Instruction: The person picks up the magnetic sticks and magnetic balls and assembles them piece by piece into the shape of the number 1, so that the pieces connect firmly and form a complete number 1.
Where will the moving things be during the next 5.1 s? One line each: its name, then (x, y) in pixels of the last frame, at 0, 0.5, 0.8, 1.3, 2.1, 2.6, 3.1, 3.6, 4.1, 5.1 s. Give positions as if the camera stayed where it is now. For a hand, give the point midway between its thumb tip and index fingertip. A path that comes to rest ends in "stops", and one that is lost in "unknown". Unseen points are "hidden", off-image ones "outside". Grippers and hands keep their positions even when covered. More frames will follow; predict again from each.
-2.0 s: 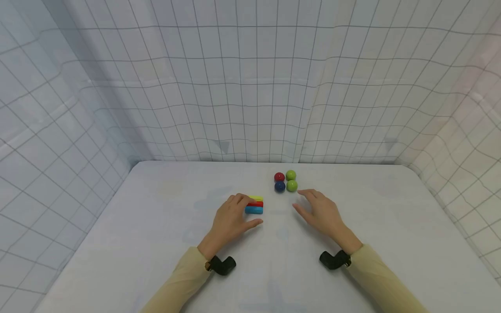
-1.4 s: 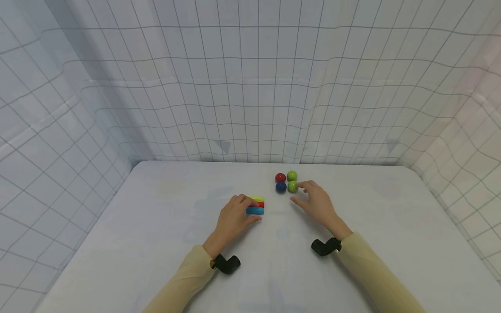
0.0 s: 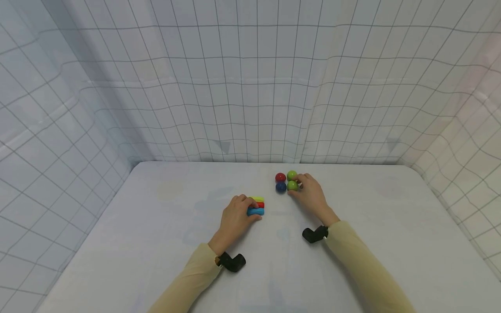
light blue magnetic stick: (256, 211) (256, 211) (257, 212) (257, 213) (260, 215) (263, 216) (266, 216) (268, 215) (272, 215) (280, 214)
green magnetic ball: (293, 185) (294, 186) (295, 188) (297, 190) (300, 195) (301, 197) (300, 198) (299, 200) stops
left hand: (251, 213) (251, 213) (251, 213) (252, 215) (255, 216) (258, 217) (262, 217) (265, 216) (268, 216) (276, 215)
right hand: (283, 186) (284, 187) (285, 189) (288, 191) (290, 196) (292, 198) stops

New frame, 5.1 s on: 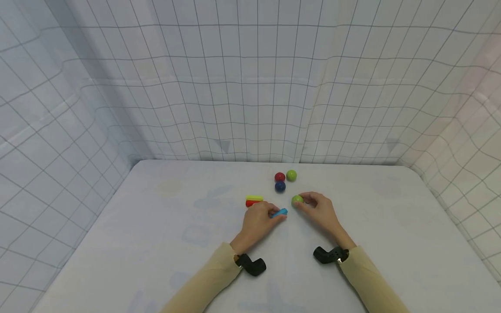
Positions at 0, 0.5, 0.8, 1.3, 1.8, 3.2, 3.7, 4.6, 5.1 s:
light blue magnetic stick: (279, 213) (282, 213) (283, 212) (284, 211) (285, 211) (286, 211) (285, 211) (289, 210) (291, 210)

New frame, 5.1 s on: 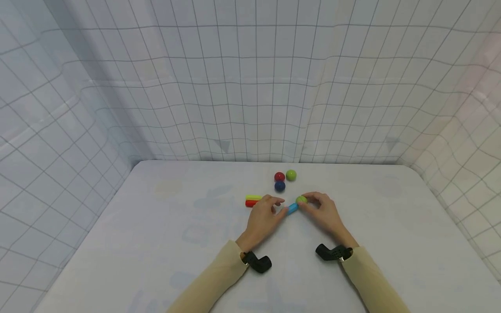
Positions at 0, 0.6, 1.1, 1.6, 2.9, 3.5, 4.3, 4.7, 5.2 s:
dark blue magnetic ball: (279, 186) (279, 186) (279, 186) (279, 185) (282, 192) (280, 195) (278, 201) (277, 203) (274, 208)
left hand: (278, 205) (274, 190) (273, 183) (274, 184) (277, 190) (275, 194) (274, 200) (273, 203) (270, 207)

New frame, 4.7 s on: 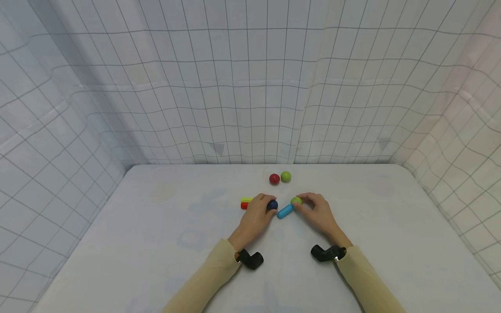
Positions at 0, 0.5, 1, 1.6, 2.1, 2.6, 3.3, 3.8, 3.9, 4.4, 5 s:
dark blue magnetic ball: (272, 205) (270, 210) (269, 215) (270, 217) (271, 218) (271, 218) (272, 217) (274, 218) stops
left hand: (268, 205) (265, 209) (264, 216) (265, 218) (266, 218) stops

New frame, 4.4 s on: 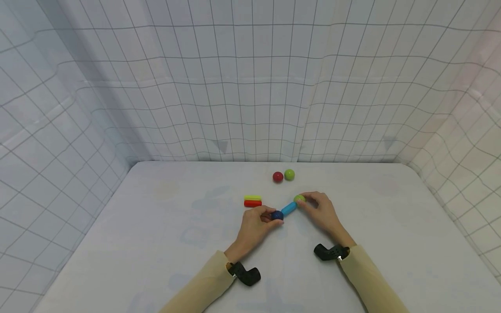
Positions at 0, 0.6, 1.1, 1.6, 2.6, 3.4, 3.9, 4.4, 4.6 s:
dark blue magnetic ball: (278, 216) (279, 217) (282, 220) (283, 219) (284, 220) stops

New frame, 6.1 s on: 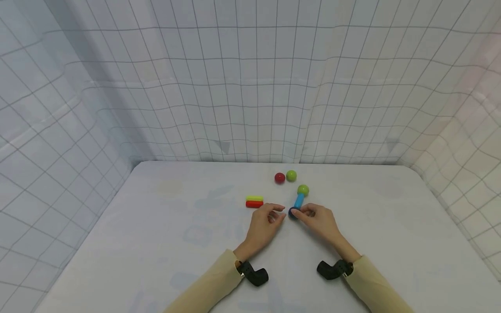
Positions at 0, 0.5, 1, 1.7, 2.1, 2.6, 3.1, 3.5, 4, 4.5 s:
left hand: (277, 212) (272, 197) (273, 180) (276, 176) (274, 178) (272, 178) (269, 179) (270, 178) (271, 178) (265, 178)

